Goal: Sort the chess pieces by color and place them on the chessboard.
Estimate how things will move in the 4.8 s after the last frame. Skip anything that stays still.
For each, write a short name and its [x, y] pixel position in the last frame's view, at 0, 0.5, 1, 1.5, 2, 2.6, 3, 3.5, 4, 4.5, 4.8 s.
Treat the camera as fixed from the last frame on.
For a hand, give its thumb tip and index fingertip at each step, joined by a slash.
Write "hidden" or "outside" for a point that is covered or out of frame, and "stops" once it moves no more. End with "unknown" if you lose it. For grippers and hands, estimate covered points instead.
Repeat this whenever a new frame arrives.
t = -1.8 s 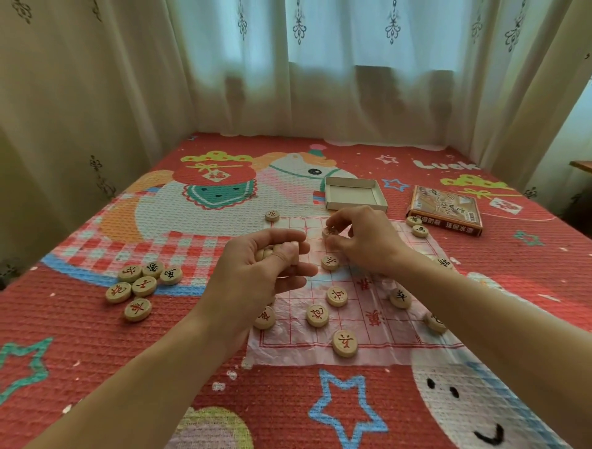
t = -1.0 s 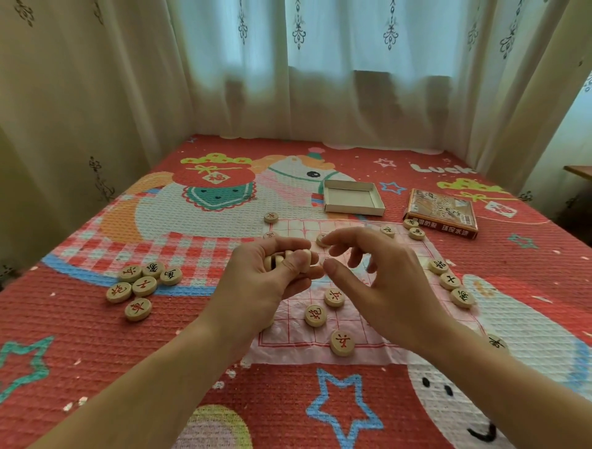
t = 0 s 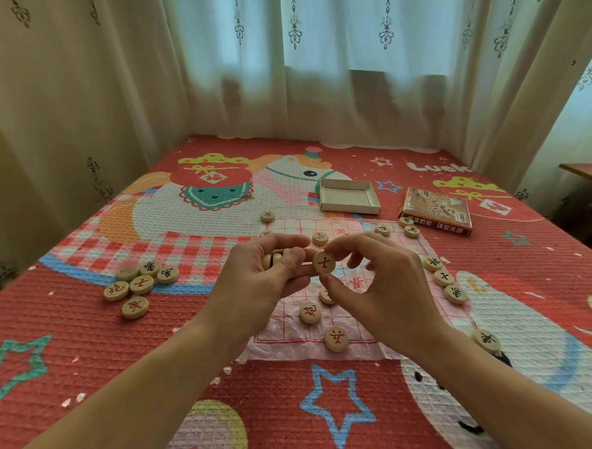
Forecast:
red advisor chess piece: [324, 262] [295, 270] [263, 270] [262, 276] stops
black soldier chess piece: hidden hidden hidden hidden hidden [318, 263] [321, 264] [363, 248] [390, 245] [361, 222] [361, 223]
handful of wooden chess pieces: [280, 259] [226, 226] [209, 220] [213, 225] [274, 254] [274, 258] [271, 254] [268, 249] [292, 271] stops
left hand: [300, 253]/[310, 244] [240, 209]/[255, 205] [223, 204]/[237, 202] [232, 209]/[244, 204] [300, 247]/[308, 237] [297, 249]/[311, 242] [253, 212]/[266, 204] [285, 249]/[298, 235] [303, 234]/[325, 259] [293, 233]/[316, 249] [291, 237]/[308, 244]
right hand: [324, 277]/[326, 253] [291, 277]/[295, 261] [260, 268]/[258, 259] [273, 264]/[262, 253] [294, 276]/[300, 237] [316, 280]/[320, 253] [319, 279]/[321, 253] [360, 261]/[365, 243] [380, 252]/[388, 241] [358, 223]/[363, 218] [361, 216]/[365, 207]

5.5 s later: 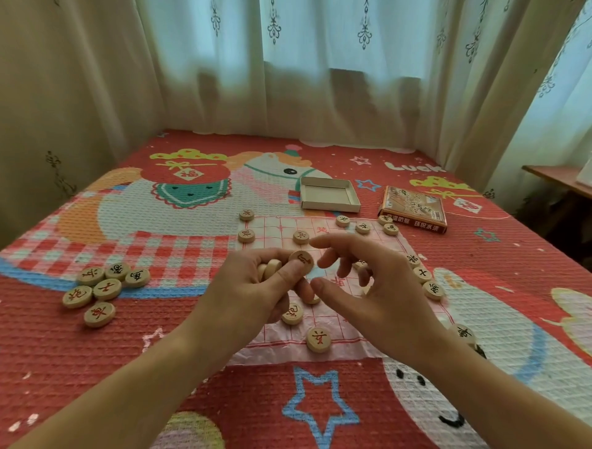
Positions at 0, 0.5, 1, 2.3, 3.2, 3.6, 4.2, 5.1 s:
red elephant chess piece: [301, 262] [316, 269] [300, 261] [246, 236] stops
black advisor chess piece: hidden hidden hidden hidden [288, 266] [302, 265] [399, 242] hidden
black soldier chess piece: hidden hidden hidden hidden hidden hidden [277, 256] [295, 263]
handful of wooden chess pieces: [270, 270] [264, 265] [213, 234] [209, 234] hidden hidden hidden hidden
left hand: [305, 263]/[315, 271] [298, 256]/[302, 262] [220, 220]/[236, 228] [214, 226]/[234, 223] [280, 241]/[294, 223] [284, 249]/[299, 244] [301, 248]/[303, 255] [285, 263]/[314, 241]
right hand: [312, 284]/[312, 243] [315, 286]/[315, 256] [298, 272]/[297, 252] [264, 227]/[255, 208] [284, 283]/[289, 252] [297, 280]/[303, 253] [389, 248]/[402, 238] [395, 243]/[396, 223]

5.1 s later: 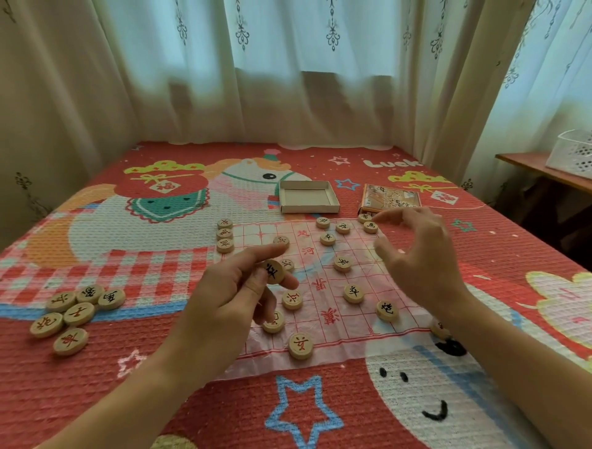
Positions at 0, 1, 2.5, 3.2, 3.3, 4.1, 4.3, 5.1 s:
black soldier chess piece: [271, 271] [321, 289] hidden hidden hidden hidden hidden hidden
red advisor chess piece: [79, 314] [79, 314] [79, 314] [79, 314] [79, 314] [79, 314] [92, 317] [110, 325]
stack of wooden chess pieces: hidden hidden hidden hidden hidden [88, 291] [88, 294] [108, 301]
left hand: [261, 272]/[288, 247] [277, 269]/[292, 250] [289, 284]/[300, 258] [62, 327]/[67, 286] [63, 324]/[68, 285] [84, 303]/[117, 293] [89, 307]/[117, 295] [115, 309]/[139, 301]
right hand: [372, 242]/[372, 222] [313, 311]/[314, 276] [311, 321]/[307, 244] [297, 338]/[295, 260] [296, 339]/[293, 261] [321, 294]/[310, 252] [324, 289]/[310, 253] [322, 290]/[306, 266]

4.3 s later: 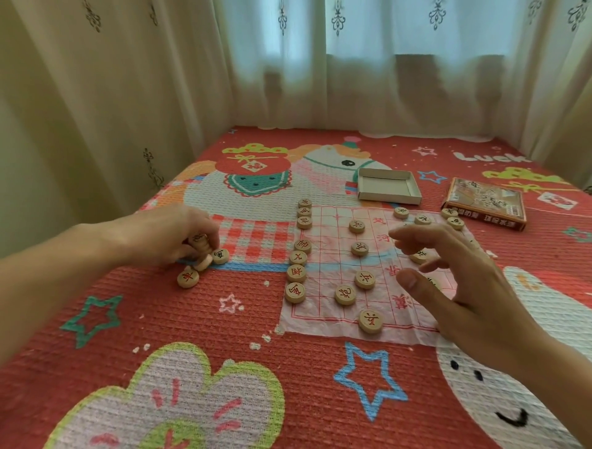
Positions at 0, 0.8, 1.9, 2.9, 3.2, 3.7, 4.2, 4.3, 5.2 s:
black horse chess piece: [220, 256] [220, 256] [220, 256] hidden hidden [396, 266] [417, 261] [431, 261] [509, 309]
red advisor chess piece: [203, 262] [216, 270] hidden hidden hidden hidden hidden hidden hidden
stack of wooden chess pieces: [199, 244] [213, 252] hidden [342, 248] [362, 265] [351, 260] [357, 262] [361, 265] [382, 282]
left hand: [198, 255]/[219, 249] [218, 259]/[235, 257] [203, 266]/[217, 261] [365, 254]/[367, 247] [391, 269]/[391, 259] [378, 262]/[382, 249] [385, 262]/[388, 250] [390, 266]/[394, 253] [407, 287]/[418, 272]
right hand: [405, 268]/[393, 234] [403, 269]/[387, 246] [399, 271]/[381, 260] [391, 278]/[388, 241] [384, 284]/[385, 254] [392, 283]/[400, 256] [409, 276]/[412, 251] [423, 276]/[427, 253] [490, 309]/[512, 307]

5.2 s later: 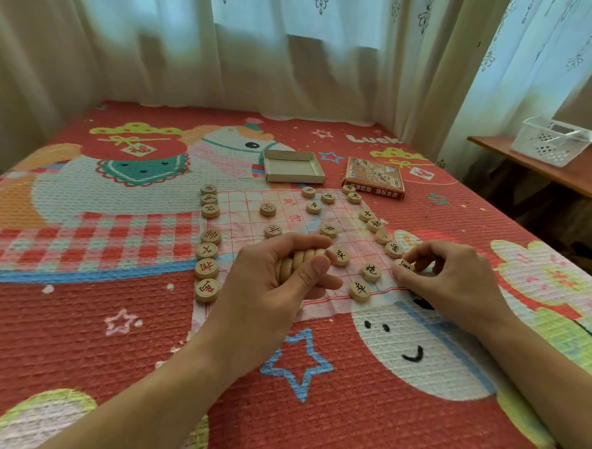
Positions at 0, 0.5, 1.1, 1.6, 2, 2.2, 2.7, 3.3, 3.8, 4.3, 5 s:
red chariot chess piece: hidden hidden hidden hidden hidden [304, 243] [308, 237] [233, 290] [210, 317] stops
stack of wooden chess pieces: [300, 263] [301, 265] [300, 263] [295, 263] [280, 258] [263, 248] [221, 225] [176, 191] [191, 197] [201, 211] [216, 232]
left hand: [324, 263]/[331, 247] [325, 264]/[333, 248] [324, 261]/[335, 244] [318, 261]/[327, 246] [305, 252]/[314, 240] [289, 237]/[301, 225] [241, 203]/[262, 201] [151, 153]/[203, 177] [175, 161]/[217, 189] [267, 218]/[265, 253] [218, 187]/[244, 234]
right hand: [389, 270]/[404, 264] [390, 268]/[409, 249] [388, 283]/[408, 252] [362, 277]/[374, 239] [296, 267]/[294, 233] [294, 255]/[296, 227] [299, 253]/[303, 223] [227, 307]/[237, 290] [200, 326]/[220, 308] [247, 267]/[253, 229] [267, 258]/[270, 224]

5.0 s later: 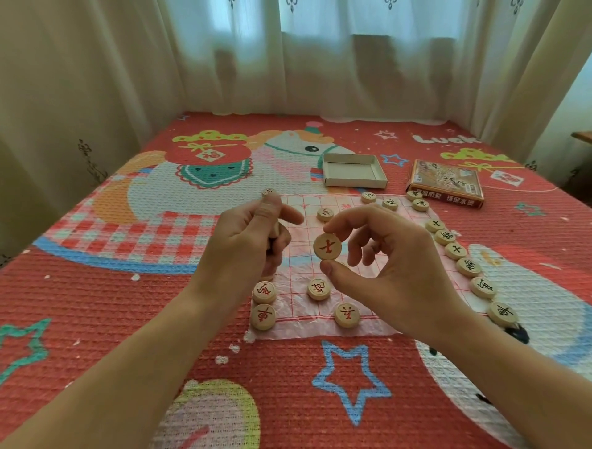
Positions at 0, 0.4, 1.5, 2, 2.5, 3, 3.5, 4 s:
red advisor chess piece: [327, 246] [323, 245] [266, 224] [266, 224] [266, 224] hidden hidden hidden
black elephant chess piece: hidden hidden hidden hidden [328, 255] [343, 244] [347, 244] [419, 202]
stack of wooden chess pieces: [275, 237] [244, 221] hidden [248, 225] [296, 254] [288, 247] [281, 242] [274, 236]
left hand: [278, 192]/[302, 241] [243, 194]/[263, 200] [232, 224]/[253, 212] [280, 213]/[281, 206] [348, 262]/[350, 238] [284, 233]/[317, 229] [285, 234]/[313, 228] [307, 224]/[316, 224]
right hand: [323, 266]/[328, 231] [320, 259]/[323, 235] [283, 229]/[273, 213] [305, 242]/[305, 221] [323, 280]/[319, 239] [329, 265]/[331, 226] [336, 259]/[332, 229] [403, 207]/[405, 197]

